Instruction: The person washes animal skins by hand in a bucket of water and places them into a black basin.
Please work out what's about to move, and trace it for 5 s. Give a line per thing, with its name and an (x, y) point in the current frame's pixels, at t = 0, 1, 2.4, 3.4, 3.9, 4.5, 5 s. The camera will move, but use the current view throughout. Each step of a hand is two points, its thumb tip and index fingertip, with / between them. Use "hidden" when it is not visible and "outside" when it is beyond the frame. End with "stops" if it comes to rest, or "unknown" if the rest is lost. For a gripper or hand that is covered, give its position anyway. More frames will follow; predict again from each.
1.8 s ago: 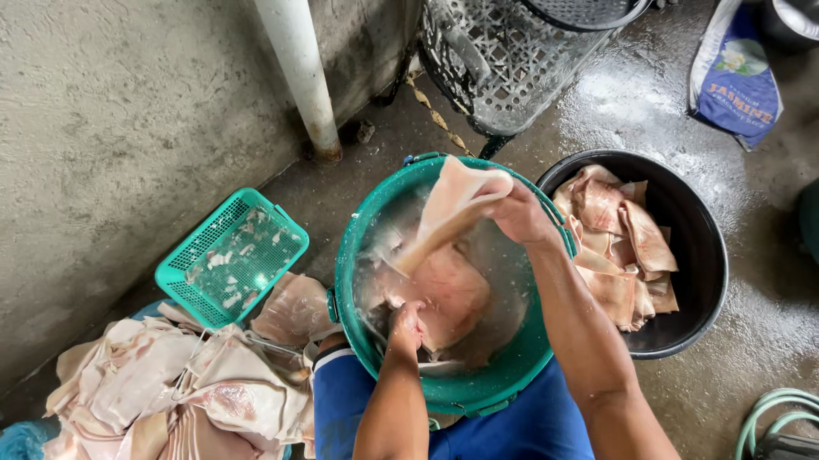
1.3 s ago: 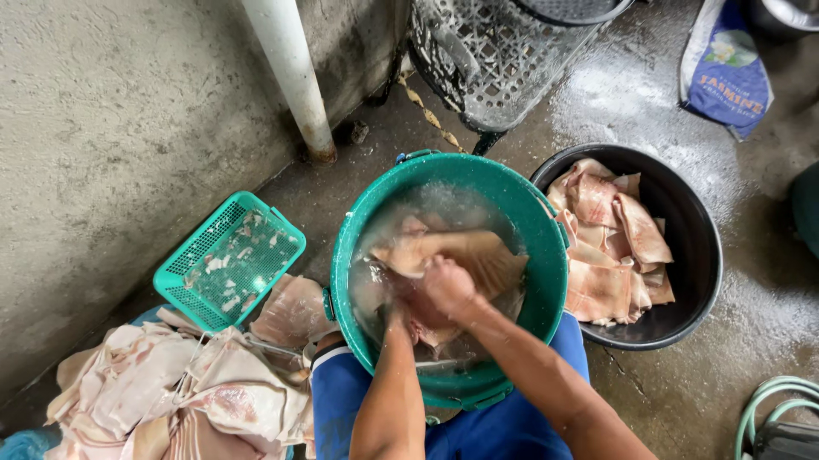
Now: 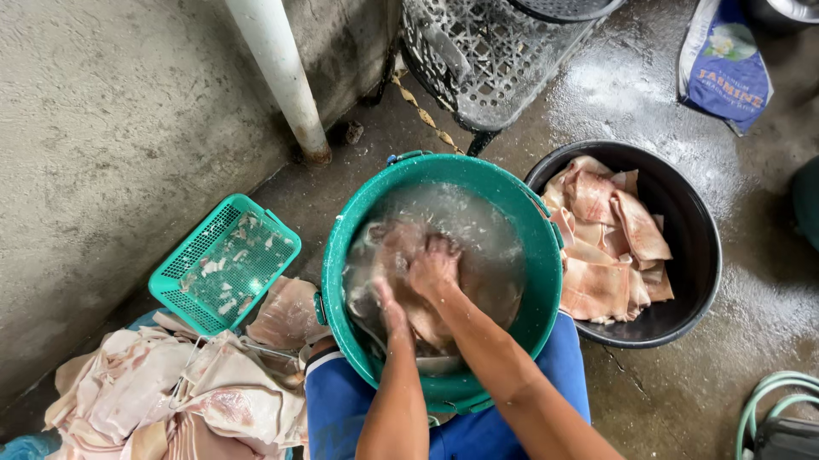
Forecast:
bunch of tan-pink animal skins: (435, 287) (449, 318) (448, 329) (448, 324) (449, 324) (450, 323) (479, 310)
left hand: (400, 293)/(402, 295) (411, 342)/(418, 321) (405, 351)/(407, 334) (404, 351)/(407, 331) (404, 347)/(407, 330) (404, 347)/(406, 331) (424, 333)/(423, 319)
right hand: (410, 286)/(409, 263) (467, 332)/(469, 314) (466, 343)/(470, 326) (466, 342)/(470, 325) (466, 341)/(470, 324) (468, 341)/(472, 325) (498, 329)/(506, 309)

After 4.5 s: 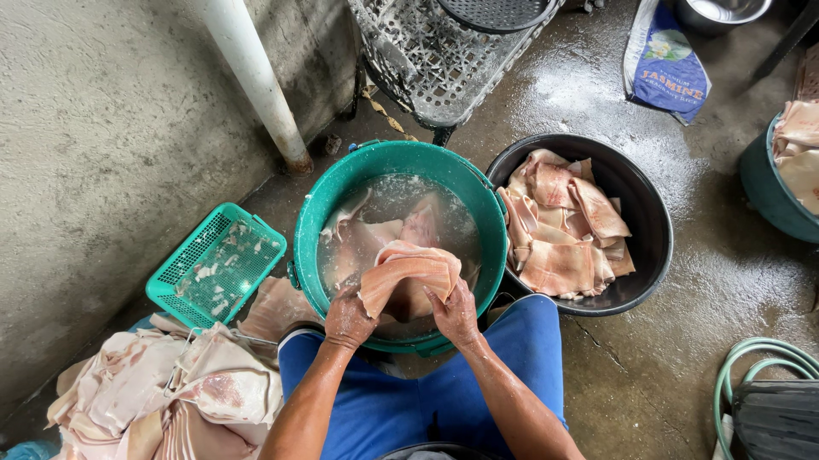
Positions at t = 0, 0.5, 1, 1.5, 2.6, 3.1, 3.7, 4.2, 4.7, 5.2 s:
bunch of tan-pink animal skins: (411, 275) (422, 243) (414, 265) (423, 262) (603, 232) (607, 290) (599, 257) (608, 265) stops
stack of pale animal skins: (390, 233) (390, 233) (390, 233) (390, 233) (390, 233) (390, 233) (390, 233) (390, 233) (401, 277) (396, 283)
left hand: (376, 306)/(377, 291) (385, 278)/(383, 266) (379, 296)/(376, 280) (389, 293)/(377, 285) (610, 209)/(592, 195) (627, 249)/(615, 236) (615, 250)/(620, 212) (415, 240)/(402, 213) (400, 322)/(375, 295) (370, 267)/(364, 288)
right hand: (427, 289)/(430, 275) (444, 264)/(450, 247) (435, 281)/(441, 260) (443, 277)/(450, 258) (649, 231)/(668, 215) (660, 270)/(671, 266) (622, 245)/(629, 246) (461, 230)/(470, 220) (418, 279)/(424, 273) (409, 292)/(404, 282)

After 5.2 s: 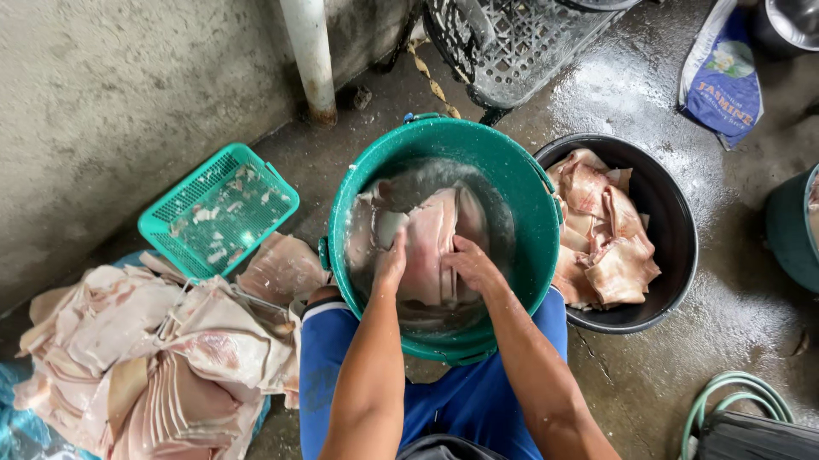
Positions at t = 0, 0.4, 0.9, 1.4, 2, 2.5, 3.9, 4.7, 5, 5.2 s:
stack of pale animal skins: (429, 249) (442, 236) (422, 232) (425, 257) (444, 260) (441, 250) (434, 224) (434, 234) (444, 226) (442, 222)
left hand: (404, 228)/(389, 246) (427, 258)/(386, 233) (399, 252)/(386, 248) (440, 291)/(425, 272) (424, 240)/(441, 201) (425, 240)/(426, 201) (429, 236)/(362, 219) (399, 251)/(386, 221) (451, 257)/(431, 221) (446, 262)/(443, 237)
right hand: (441, 261)/(436, 249) (462, 236)/(466, 225) (433, 228)/(455, 214) (417, 246)/(426, 241) (422, 290)/(424, 272) (429, 302)/(437, 295) (424, 286)/(421, 276) (441, 261)/(443, 253) (445, 260)/(445, 244) (470, 249)/(468, 235)

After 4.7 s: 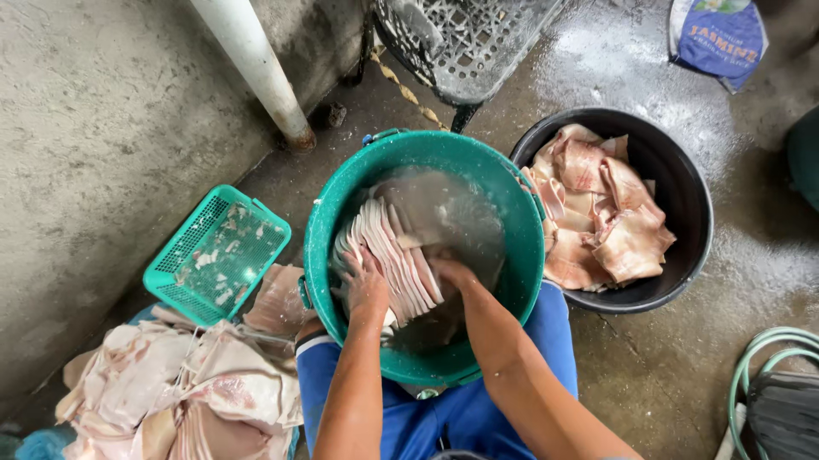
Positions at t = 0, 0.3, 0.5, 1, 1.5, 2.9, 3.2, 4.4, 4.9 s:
stack of pale animal skins: (390, 262) (383, 264) (384, 258) (392, 240) (401, 202) stops
bunch of pale pink animal skins: hidden hidden (441, 238) (451, 238) (390, 245) (404, 245) (389, 239) (407, 240) (398, 236)
left hand: (378, 272)/(361, 245) (425, 274)/(399, 241) (422, 279)/(417, 253) (410, 256)/(400, 243) (386, 257)/(372, 238) (371, 244)/(402, 248) (380, 251)/(399, 253) (388, 257)/(396, 247) (362, 249)/(388, 245)
right hand: (428, 272)/(430, 262) (429, 271)/(428, 255) (453, 256)/(451, 241) (461, 255)/(467, 223) (406, 266)/(433, 233) (432, 239)/(440, 225) (397, 266)/(398, 246) (431, 223)/(450, 205) (398, 253)/(407, 239)

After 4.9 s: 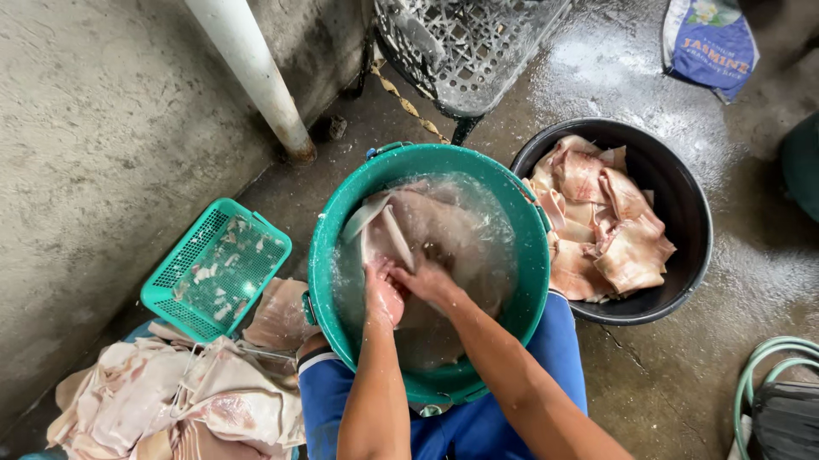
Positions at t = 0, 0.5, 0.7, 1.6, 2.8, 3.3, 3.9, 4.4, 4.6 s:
bunch of pale pink animal skins: (403, 249) (405, 263) (382, 270) (383, 270) (399, 281) (407, 255) (386, 261) (402, 263) (400, 273)
left hand: (367, 263)/(392, 258) (355, 251)/(388, 250) (369, 273)/(367, 267) (373, 272)/(381, 273) (376, 284)/(370, 285) (374, 284)/(378, 283) (373, 284)/(373, 287) (374, 279)/(370, 285) (383, 274)/(379, 279)
right hand: (404, 266)/(412, 252) (418, 242)/(411, 234) (430, 236)/(430, 242) (430, 258)/(425, 255) (409, 271)/(416, 255) (399, 276)/(394, 238) (369, 272)/(367, 245) (372, 274)/(400, 243) (413, 251)/(411, 245)

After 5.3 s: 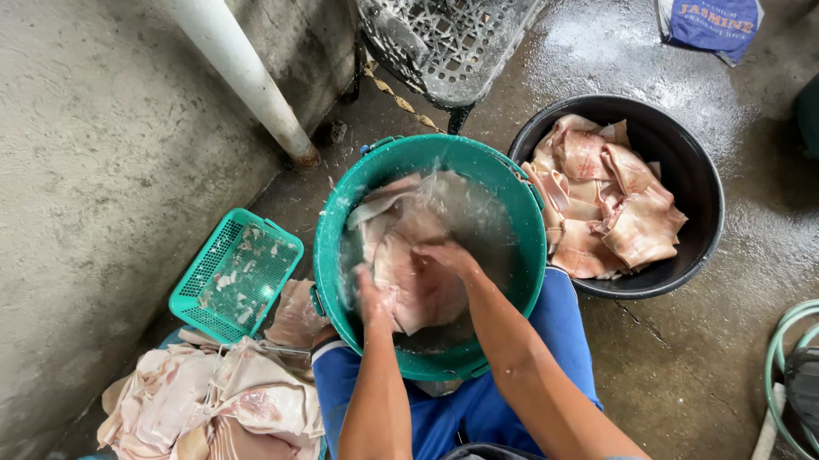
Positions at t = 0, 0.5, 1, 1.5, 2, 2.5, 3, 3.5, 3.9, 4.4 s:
bunch of pale pink animal skins: (412, 275) (414, 286) (448, 276) (451, 297) stops
left hand: (385, 273)/(369, 284) (418, 272)/(416, 268) (423, 310)/(412, 288) (417, 329)/(413, 318) (412, 324)/(408, 309) stops
right hand: (425, 252)/(419, 249) (421, 266)/(413, 268) (461, 287)/(461, 268) (478, 306)/(464, 297) (468, 302)/(463, 287) stops

